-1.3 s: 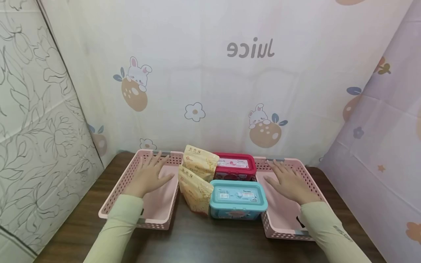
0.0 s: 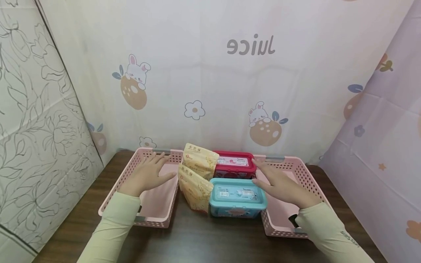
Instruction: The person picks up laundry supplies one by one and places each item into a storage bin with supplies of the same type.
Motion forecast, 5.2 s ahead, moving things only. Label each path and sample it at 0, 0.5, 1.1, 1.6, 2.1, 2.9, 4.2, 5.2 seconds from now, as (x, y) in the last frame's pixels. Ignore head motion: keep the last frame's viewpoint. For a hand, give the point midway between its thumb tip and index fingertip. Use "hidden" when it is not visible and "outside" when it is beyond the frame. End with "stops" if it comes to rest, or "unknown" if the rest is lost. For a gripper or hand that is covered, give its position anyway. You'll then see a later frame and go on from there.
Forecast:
yellow laundry soap pouch: (195, 188) (195, 188) (195, 188) (195, 188) (195, 189) (195, 189) (196, 183) (194, 175)
left hand: (178, 165) (181, 170) (187, 175) (186, 176) (186, 178) (186, 179) (187, 168) (184, 159)
right hand: (260, 171) (245, 179) (224, 189) (217, 198) (214, 200) (214, 201) (214, 195) (215, 185)

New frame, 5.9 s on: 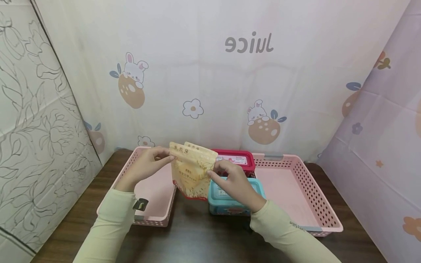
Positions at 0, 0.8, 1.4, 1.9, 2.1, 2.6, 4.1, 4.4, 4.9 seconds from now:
yellow laundry soap pouch: (192, 171) (191, 166) (190, 165) (184, 164) (178, 163) (166, 163) (155, 158) stops
left hand: (180, 158) (179, 157) (176, 155) (169, 155) (163, 153) (150, 152) (138, 145) (139, 146) (142, 146)
right hand: (215, 176) (217, 165) (217, 160) (211, 158) (205, 158) (193, 156) (179, 153) stops

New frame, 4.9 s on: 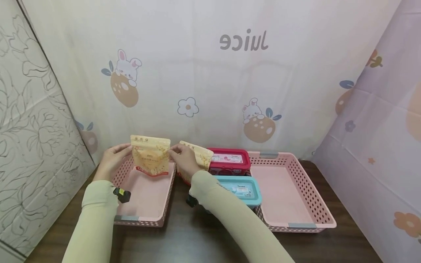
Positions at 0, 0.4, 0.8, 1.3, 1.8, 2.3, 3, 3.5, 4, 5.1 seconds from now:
left hand: (136, 145) (136, 146) (135, 149) (134, 151) (135, 151) (136, 152) (136, 151) (140, 150) (145, 147) (161, 150)
right hand: (173, 153) (172, 154) (171, 156) (169, 156) (170, 156) (171, 154) (172, 155) (172, 155) (174, 155) (192, 160)

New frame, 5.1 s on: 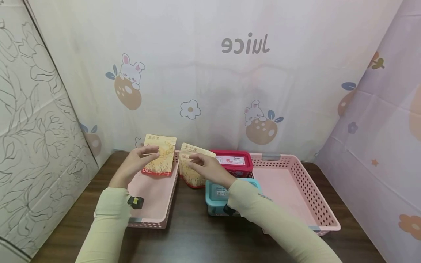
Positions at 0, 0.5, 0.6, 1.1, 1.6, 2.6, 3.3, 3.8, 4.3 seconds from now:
left hand: (164, 152) (172, 154) (174, 154) (182, 156) (184, 155) (185, 154) (187, 155) stops
right hand: (194, 162) (207, 162) (209, 162) (217, 162) (220, 162) (218, 168) stops

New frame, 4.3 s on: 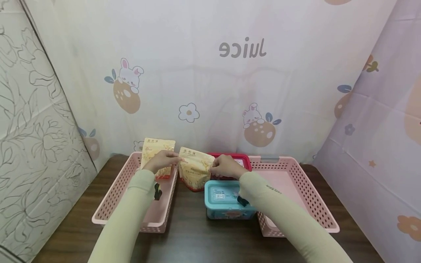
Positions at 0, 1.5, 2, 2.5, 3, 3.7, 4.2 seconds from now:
yellow laundry soap pouch: (195, 169) (196, 162) (196, 157) (196, 155) (194, 154) (192, 155) (188, 154)
left hand: (187, 160) (185, 153) (186, 147) (185, 145) (183, 145) (181, 146) (176, 146)
right hand: (216, 174) (218, 165) (219, 157) (219, 154) (218, 151) (217, 149) (212, 149)

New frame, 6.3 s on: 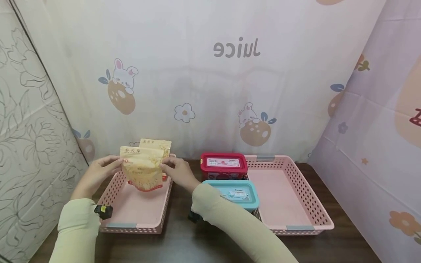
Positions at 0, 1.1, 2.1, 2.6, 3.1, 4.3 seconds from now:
yellow laundry soap pouch: (143, 169) (141, 178) stops
left hand: (128, 159) (125, 170) (127, 170) (126, 167) (123, 165) (135, 169)
right hand: (165, 166) (163, 173) (163, 171) (164, 171) (165, 168) (176, 171)

